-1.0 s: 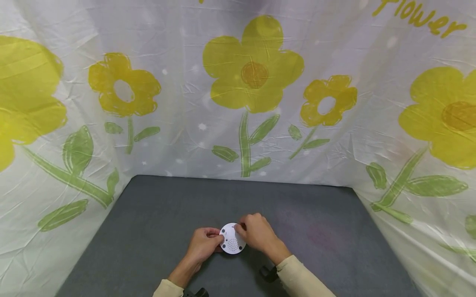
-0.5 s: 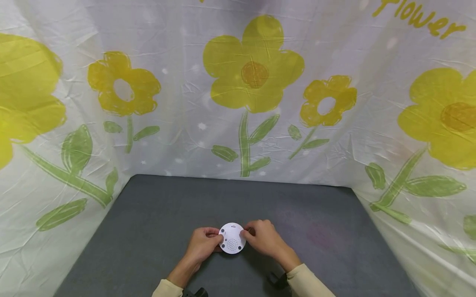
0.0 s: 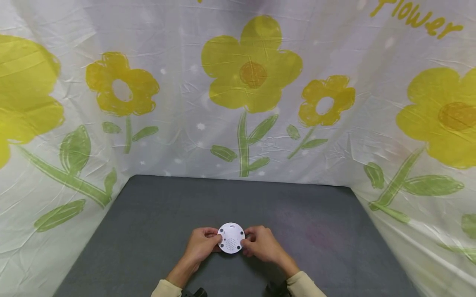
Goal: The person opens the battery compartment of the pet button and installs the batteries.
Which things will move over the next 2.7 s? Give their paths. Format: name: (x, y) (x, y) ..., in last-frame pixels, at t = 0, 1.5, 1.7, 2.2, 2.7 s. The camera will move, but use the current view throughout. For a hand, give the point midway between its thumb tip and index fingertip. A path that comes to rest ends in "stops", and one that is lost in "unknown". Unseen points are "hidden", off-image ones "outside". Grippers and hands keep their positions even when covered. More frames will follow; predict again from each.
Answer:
pink and white pet button: (231, 238) (232, 225) (232, 227) (232, 230) (232, 234)
left hand: (218, 236) (220, 223) (221, 224) (223, 230) (223, 234)
right hand: (237, 239) (238, 223) (238, 226) (236, 228) (236, 233)

